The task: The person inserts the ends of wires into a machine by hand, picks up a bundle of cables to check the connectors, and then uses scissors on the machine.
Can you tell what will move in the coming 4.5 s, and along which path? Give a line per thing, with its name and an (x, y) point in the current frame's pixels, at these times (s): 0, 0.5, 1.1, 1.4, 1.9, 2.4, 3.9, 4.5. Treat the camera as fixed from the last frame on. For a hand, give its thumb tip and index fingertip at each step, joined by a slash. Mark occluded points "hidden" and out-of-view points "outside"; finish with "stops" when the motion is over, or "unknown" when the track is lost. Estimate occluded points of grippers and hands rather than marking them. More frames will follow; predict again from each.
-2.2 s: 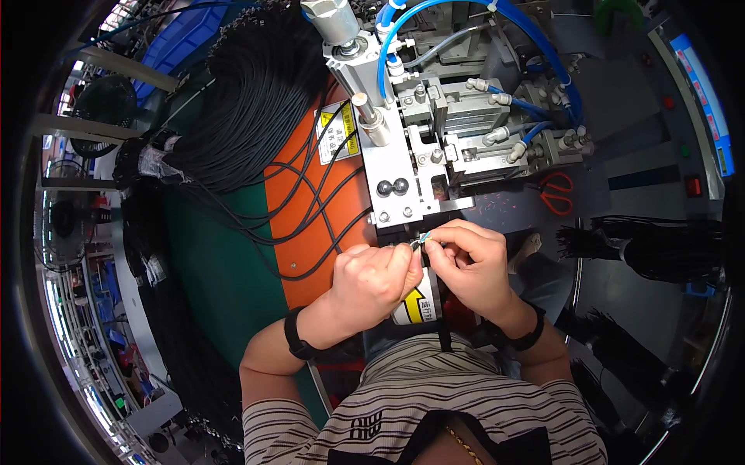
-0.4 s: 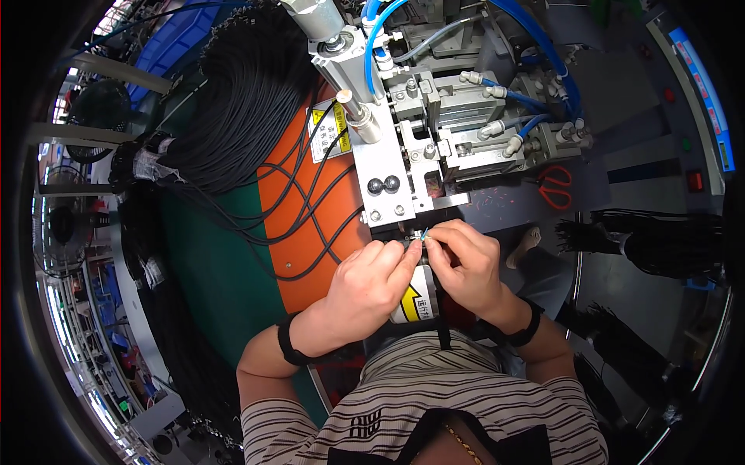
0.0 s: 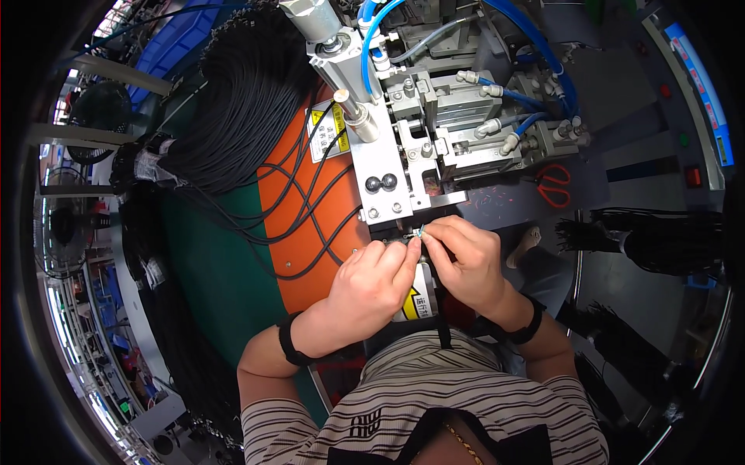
black cable with exposed wire ends: (413, 235) (413, 233) (415, 233) (414, 233) (384, 231) hidden hidden hidden
bundle of black cables with metal connectors: (253, 114) (253, 114) (253, 114) (253, 114) (253, 114) (287, 100) (179, 78) (124, 129)
left hand: (401, 276)/(415, 240) (401, 269)/(413, 234) (406, 266)/(414, 237) (404, 267)/(417, 234) (359, 261)/(371, 235) (295, 51)/(298, 51) (174, 44)/(178, 25) (129, 105)/(141, 58)
right hand: (429, 236)/(430, 229) (429, 235)/(430, 229) (431, 235)/(432, 223) (431, 231)/(432, 224) (423, 236)/(431, 234) (358, 293)/(364, 286) (370, 290)/(369, 284) (369, 289)/(363, 279)

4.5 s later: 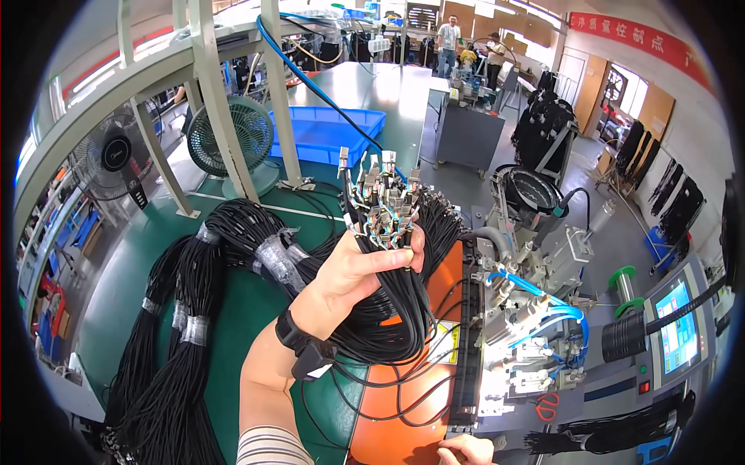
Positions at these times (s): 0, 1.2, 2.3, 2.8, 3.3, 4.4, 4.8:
bundle of black cables with metal connectors: (393, 273) (376, 332) (408, 335) (415, 338) (425, 345) (427, 356) (425, 366)
left hand: (406, 258)/(415, 216) (396, 341)/(416, 320) (429, 339)/(438, 324) (434, 348)/(447, 330) (447, 354)/(457, 340) (442, 376)/(456, 355) (442, 388)/(457, 362)
right hand: (437, 450)/(442, 443) (457, 304)/(461, 284) (461, 294)/(459, 281) (449, 298)/(447, 294) (455, 297)/(461, 301) unknown

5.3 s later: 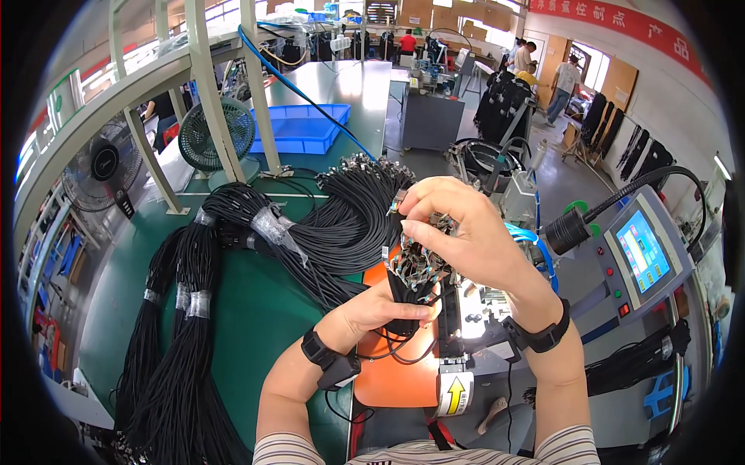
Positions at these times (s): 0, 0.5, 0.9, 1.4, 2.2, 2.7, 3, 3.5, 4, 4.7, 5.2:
bundle of black cables with metal connectors: (409, 286) (411, 288) (410, 291) (410, 286) (420, 256) (419, 260) (415, 260) (416, 263) (426, 263) (426, 259) (385, 265)
orange-handled scissors: hidden hidden hidden hidden hidden hidden hidden hidden hidden (557, 334) (538, 343)
left hand: (431, 314)/(437, 294) (432, 318)/(437, 297) (430, 318)/(436, 301) (434, 309)/(440, 290) (443, 267)/(443, 256) (441, 273)/(442, 268) (438, 275)/(442, 268) (432, 279)/(438, 270) (428, 281)/(433, 279) (417, 251)/(412, 247) (338, 228)/(334, 221)
right hand: (412, 232)/(411, 220) (415, 199)/(410, 195) (426, 210)/(422, 199) (417, 226)/(416, 202) (441, 264)/(441, 258) (452, 262)/(456, 235) (445, 260)/(444, 246) (449, 249)/(442, 247) (459, 229)/(448, 228) (462, 360)/(461, 350) (526, 355)/(525, 343)

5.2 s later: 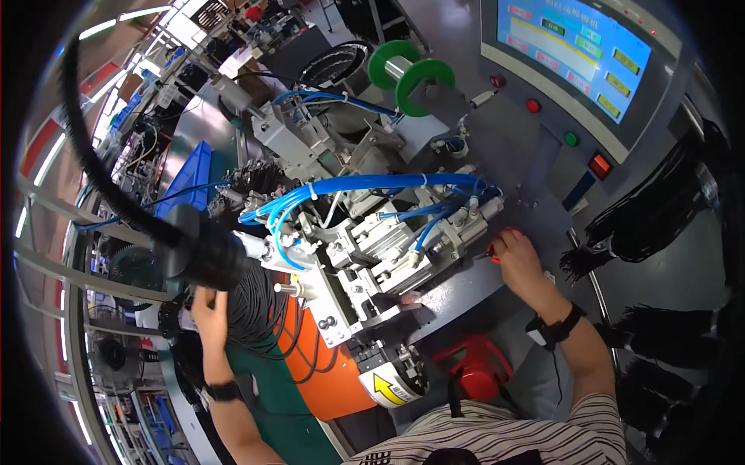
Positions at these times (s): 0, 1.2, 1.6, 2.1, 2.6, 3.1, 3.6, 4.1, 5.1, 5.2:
orange-handled scissors: (498, 249) (499, 256) (500, 264) (369, 369) (225, 321) (246, 187) (253, 179) (263, 179) stops
left hand: (219, 288)/(215, 284) (255, 192)/(257, 188) (258, 179)/(261, 178) (350, 390)/(322, 347) (226, 305)/(229, 294) (249, 201)/(247, 180) (256, 185)/(258, 173) (272, 178)/(271, 174) (279, 179)/(275, 177) (278, 182)/(274, 179)
right hand: (502, 257)/(492, 244) (509, 264)/(502, 246) (514, 275)/(508, 253) (399, 376)/(395, 340) (325, 399)/(312, 372) (344, 398)/(336, 383) (341, 405)/(337, 394) stops

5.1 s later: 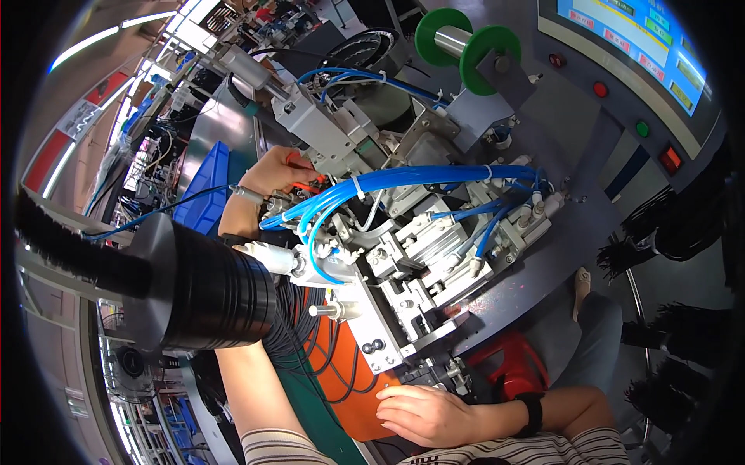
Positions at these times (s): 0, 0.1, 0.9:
orange-handled scissors: (303, 173) (300, 176) (253, 328)
left hand: (313, 173)/(308, 171) (312, 176)/(307, 173) (236, 334)/(236, 330)

